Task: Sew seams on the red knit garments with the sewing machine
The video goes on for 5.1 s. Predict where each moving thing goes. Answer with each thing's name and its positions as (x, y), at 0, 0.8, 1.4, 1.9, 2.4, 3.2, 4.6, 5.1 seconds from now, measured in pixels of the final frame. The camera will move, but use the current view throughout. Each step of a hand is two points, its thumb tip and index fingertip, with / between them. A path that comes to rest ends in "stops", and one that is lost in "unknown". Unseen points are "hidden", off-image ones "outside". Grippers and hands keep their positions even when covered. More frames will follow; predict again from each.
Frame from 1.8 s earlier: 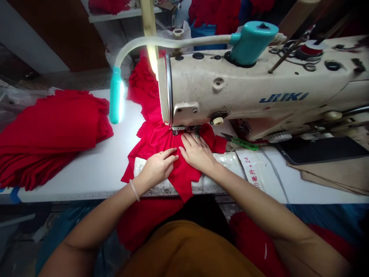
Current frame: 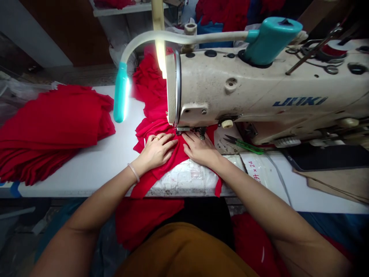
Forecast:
red knit garment: (172, 150) (176, 145) (163, 134) (154, 109) stops
red knit garment panel: hidden hidden hidden hidden hidden (133, 163) (180, 167) (178, 166)
left hand: (172, 149)/(177, 141) (171, 144)/(177, 140) (165, 134)/(162, 124) (130, 128)/(124, 110) (94, 125)/(96, 126) (172, 140)/(169, 138) (153, 175)/(163, 145) (159, 169)/(165, 143)
right hand: (185, 144)/(180, 133) (296, 151)/(297, 141) unknown

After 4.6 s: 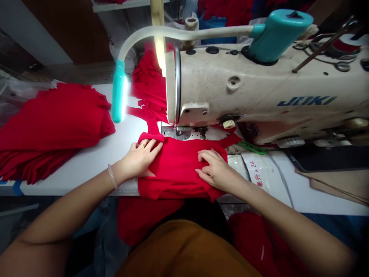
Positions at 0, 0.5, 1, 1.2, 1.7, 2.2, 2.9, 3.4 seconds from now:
red knit garment panel: (180, 168) (178, 166) (182, 166) (182, 166) (182, 166) (182, 166) (182, 166) (196, 155)
red knit fabric piece: hidden hidden hidden (146, 218) (149, 218) (162, 216) (121, 220) (156, 166)
left hand: (154, 175)/(163, 145) (159, 169)/(165, 143) (165, 218)/(177, 199) (164, 218)/(170, 209) (174, 204)/(178, 195) (175, 219)/(177, 217) (115, 181)/(119, 179) (180, 139)/(178, 138)
right hand: (197, 170)/(204, 178) (195, 184)/(194, 181) (183, 214)/(184, 217) unknown

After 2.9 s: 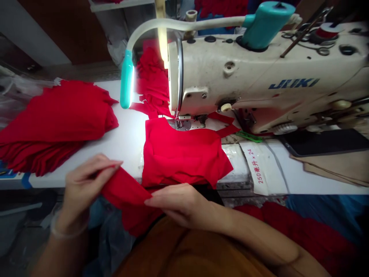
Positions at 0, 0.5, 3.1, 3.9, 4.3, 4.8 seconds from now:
red knit garment panel: (183, 154) (197, 144) (186, 140) (183, 149) (178, 150) (177, 147)
red knit fabric piece: (131, 196) (160, 155) (148, 141) (155, 158) (155, 163) (155, 162)
left hand: (123, 165)/(127, 162) (182, 130)/(179, 129) (173, 131)/(176, 131) (176, 137)/(179, 135) (174, 141)/(178, 137) (171, 137)/(176, 136)
right hand: (163, 204)/(148, 202) (190, 156)/(182, 154) (283, 133)/(278, 121) (188, 131)/(189, 132) (183, 139)/(181, 125) (184, 143)/(179, 141)

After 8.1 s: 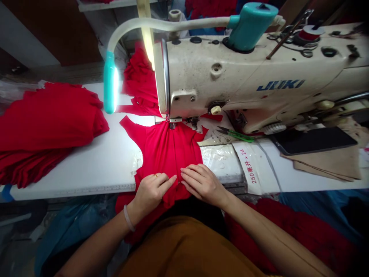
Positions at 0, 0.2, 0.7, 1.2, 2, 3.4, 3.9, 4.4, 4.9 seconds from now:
red knit garment panel: (168, 154) (169, 153) (169, 149) (162, 136) (164, 135) (166, 137) (166, 133) (168, 135) (171, 142)
red knit fabric piece: (157, 154) (158, 153) (157, 150) (153, 134) (157, 139) (154, 138) (151, 131) (148, 128) (155, 132)
left hand: (169, 181)/(177, 176) (169, 181)/(176, 177) (166, 175)/(177, 167) (164, 158)/(174, 150) (159, 138)/(171, 133) (169, 162)/(176, 158) (166, 145)/(171, 142) (164, 131)/(168, 126) (173, 143)/(171, 137)
right hand: (185, 182)/(181, 176) (186, 178)/(181, 174) (179, 144)/(172, 137) (207, 158)/(204, 159) (176, 206)/(186, 201) (168, 198)/(172, 179) (167, 171)/(169, 155) (161, 156)/(164, 148) (178, 139)/(179, 141)

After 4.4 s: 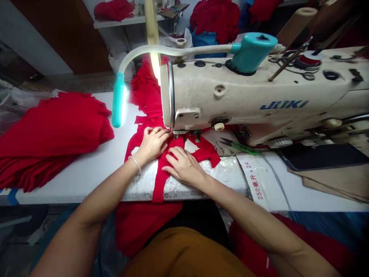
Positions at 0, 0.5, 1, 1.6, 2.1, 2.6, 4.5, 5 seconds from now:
red knit garment panel: (171, 145) (174, 151) (177, 148) (175, 145) (166, 133) (151, 115) stops
red knit fabric piece: (151, 137) (158, 141) (160, 138) (159, 135) (156, 126) (148, 117) hidden hidden
left hand: (167, 141)/(171, 136) (176, 153)/(174, 147) (176, 154)/(176, 150) (174, 148)/(174, 145) (164, 135)/(162, 125) (139, 125)/(140, 119) unknown
right hand: (164, 166)/(167, 158) (181, 149)/(182, 151) (207, 151)/(203, 149) (292, 151)/(291, 138) unknown

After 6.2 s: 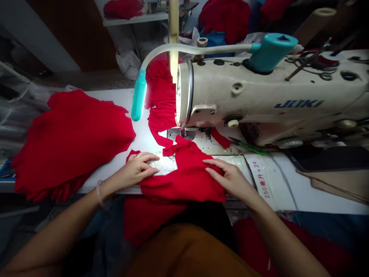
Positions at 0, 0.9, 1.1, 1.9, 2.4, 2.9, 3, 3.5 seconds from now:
red knit garment panel: (184, 175) (176, 172) (177, 172) (169, 168) (178, 172) (184, 165) (185, 165) (184, 169)
left hand: (160, 171)/(158, 174) (164, 135)/(163, 135) (164, 134)/(162, 134) (161, 130)/(158, 129) (181, 158)/(181, 149) (145, 172)/(156, 143) (154, 163)/(163, 143) (154, 181)/(169, 151)
right hand: (209, 168)/(203, 162) (183, 153)/(185, 146) (179, 149)/(178, 151) (188, 173)/(191, 176) (188, 180)/(189, 182) (244, 173)/(243, 176) (225, 167)/(221, 166) (227, 191)/(231, 179)

